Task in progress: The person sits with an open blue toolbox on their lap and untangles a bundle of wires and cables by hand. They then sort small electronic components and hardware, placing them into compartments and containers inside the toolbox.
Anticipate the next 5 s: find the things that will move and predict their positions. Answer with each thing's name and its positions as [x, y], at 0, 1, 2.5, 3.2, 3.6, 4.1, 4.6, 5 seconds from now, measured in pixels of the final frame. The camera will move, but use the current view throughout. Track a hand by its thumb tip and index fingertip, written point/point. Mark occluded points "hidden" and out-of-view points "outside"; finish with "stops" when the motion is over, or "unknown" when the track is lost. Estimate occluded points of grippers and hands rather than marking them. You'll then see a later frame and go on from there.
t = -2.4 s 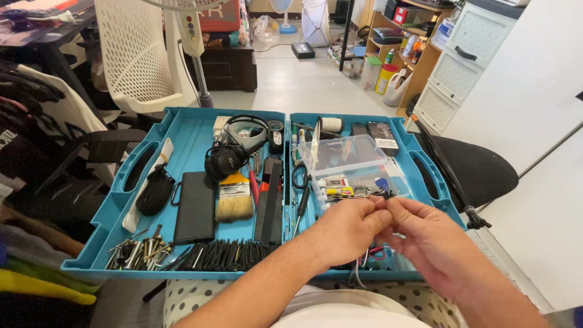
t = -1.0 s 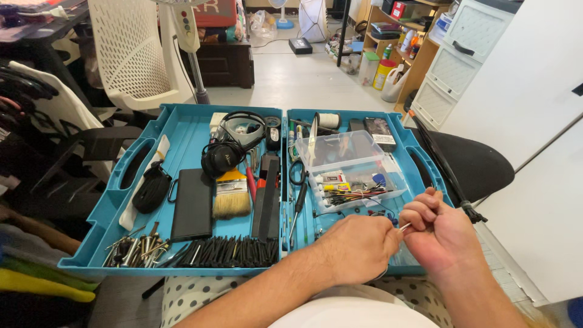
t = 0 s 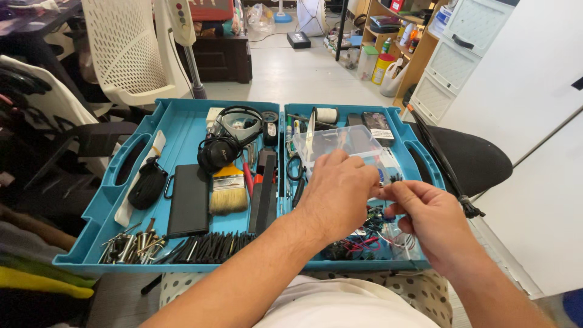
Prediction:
bundle of multicolored jumper wires: [395, 200] [383, 212] [389, 210] [415, 212] [424, 218] [413, 216] [393, 218] [386, 213]
left hand: [359, 197]/[368, 190] [374, 191]/[381, 176] [392, 208]/[393, 229] [358, 191]/[353, 192] [318, 219]/[326, 217] [340, 227]/[345, 227] [352, 208]/[354, 201] [356, 192]/[348, 182]
right hand: [397, 185]/[384, 191] [377, 196]/[365, 209] [416, 173]/[404, 178] [442, 165]/[430, 171] [432, 177]/[420, 187] [414, 182]/[402, 193] [388, 185]/[368, 195] [381, 192]/[369, 197]

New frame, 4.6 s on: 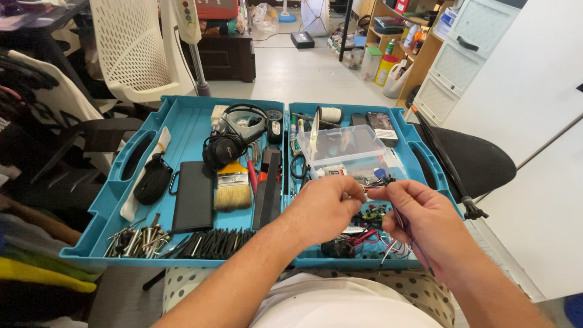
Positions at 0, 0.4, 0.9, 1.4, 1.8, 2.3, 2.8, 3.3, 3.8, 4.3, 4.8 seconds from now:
bundle of multicolored jumper wires: [399, 217] [392, 212] [396, 218] [383, 221] [381, 221] [379, 226] [376, 223] [375, 224] [393, 217] [384, 207] [377, 200]
left hand: [357, 206]/[360, 200] [362, 191]/[354, 180] [372, 208]/[360, 186] [366, 194]/[362, 188] [360, 192]/[357, 182] [364, 189]/[365, 189] [366, 192]/[365, 170] [368, 195]/[380, 182] [345, 197]/[343, 194] [394, 179]/[397, 192] [389, 183]/[389, 200]
right hand: [394, 184]/[374, 193] [387, 191]/[375, 195] [392, 186]/[377, 191] [380, 194]/[366, 198] [379, 196]/[363, 200] [377, 199]/[361, 202] [378, 199]/[362, 204] [376, 200]/[363, 205] [401, 184]/[386, 190] [393, 174]/[379, 169] [403, 172]/[381, 172]

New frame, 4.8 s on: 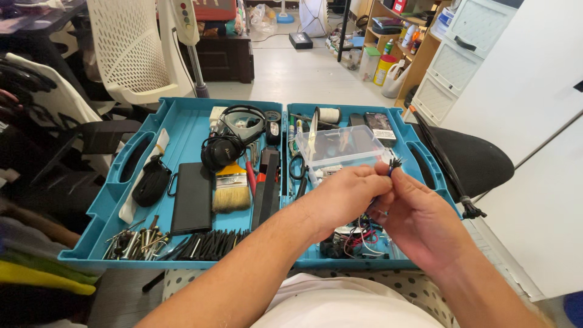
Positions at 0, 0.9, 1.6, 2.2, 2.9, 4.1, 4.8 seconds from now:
bundle of multicolored jumper wires: [375, 200] [405, 218] [422, 217] [391, 204] [385, 206] [389, 192] [399, 188]
left hand: [387, 183]/[387, 200] [396, 232]/[393, 247] [308, 210]/[307, 203] [360, 184]/[365, 182] [371, 175]/[376, 145] [390, 162]/[399, 181] [390, 200]/[388, 222]
right hand: [401, 172]/[379, 172] [437, 173]/[430, 176] [427, 177]/[416, 184] [385, 173]/[372, 178] [383, 178]/[373, 192] [402, 164]/[388, 163] [428, 163]/[415, 166]

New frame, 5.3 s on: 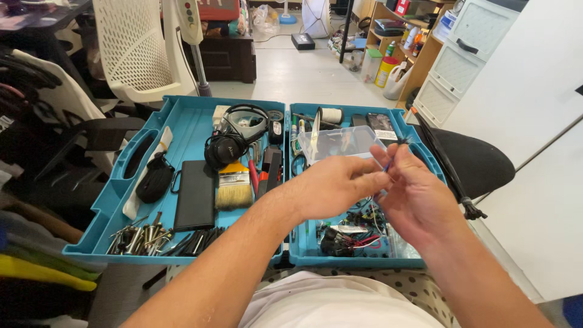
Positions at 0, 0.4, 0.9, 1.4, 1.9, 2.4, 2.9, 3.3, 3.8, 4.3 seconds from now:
bundle of multicolored jumper wires: [383, 180] [384, 175] [380, 177] [393, 183] [377, 189] [368, 211] [366, 219] [404, 172] [383, 183] [367, 194]
left hand: [382, 182]/[375, 187] [368, 163]/[338, 161] [389, 157]/[389, 181] [387, 193]/[382, 214] [370, 198]/[354, 206] [360, 201]/[342, 198] [365, 196]/[351, 196] [367, 174]/[343, 170] [369, 185]/[366, 182] [359, 179]/[356, 173]
right hand: [406, 146]/[392, 154] [412, 142]/[398, 147] [397, 146]/[375, 150] [423, 153]/[406, 159] [394, 168]/[383, 177] [362, 198]/[356, 208] [369, 201]/[354, 205] [415, 156]/[402, 164] [391, 171]/[380, 180] [372, 186]/[362, 192]

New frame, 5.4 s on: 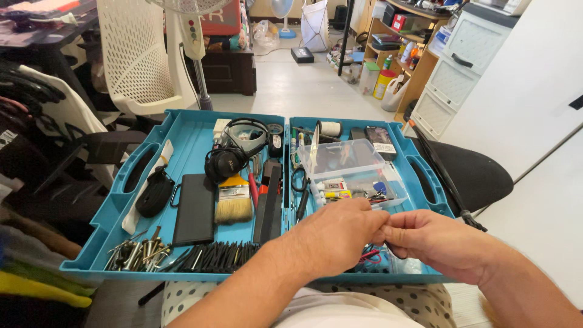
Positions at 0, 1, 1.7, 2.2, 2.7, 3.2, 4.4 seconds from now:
bundle of multicolored jumper wires: [381, 231] [364, 216] [373, 203] [382, 196] [387, 193] [387, 192] [370, 201]
left hand: [367, 239]/[372, 236] [351, 218]/[356, 215] [365, 213]/[359, 201] [350, 199]/[343, 185] [355, 199]/[354, 186] [355, 192]/[357, 199] [348, 196]/[345, 198]
right hand: [381, 233]/[369, 240] [366, 219]/[352, 218] [378, 212]/[372, 211] [394, 200]/[381, 213] [398, 196]/[386, 205] [398, 194]/[397, 196] [380, 206]/[381, 202]

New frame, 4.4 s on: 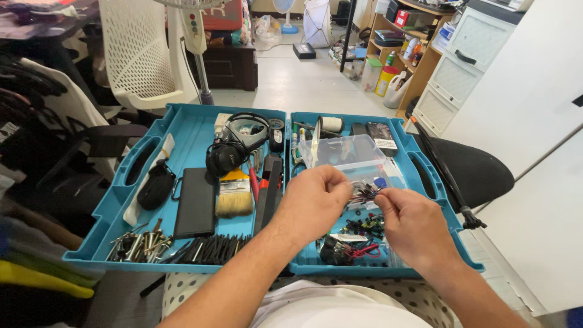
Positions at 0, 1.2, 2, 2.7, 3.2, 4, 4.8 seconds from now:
bundle of multicolored jumper wires: [368, 192] [358, 200] [352, 216] [361, 193] [371, 185] [358, 209] [361, 200]
left hand: [347, 187]/[344, 189] [341, 189]/[342, 176] [351, 194]/[359, 180] [349, 207]/[350, 204] [373, 217]/[365, 220] [353, 202]/[348, 202] [354, 199]/[342, 192]
right hand: [378, 198]/[380, 194] [364, 204]/[363, 206] [354, 222]/[350, 220] [372, 200]/[360, 199] [381, 192]/[378, 188] [362, 219]/[358, 209] [364, 212]/[362, 199]

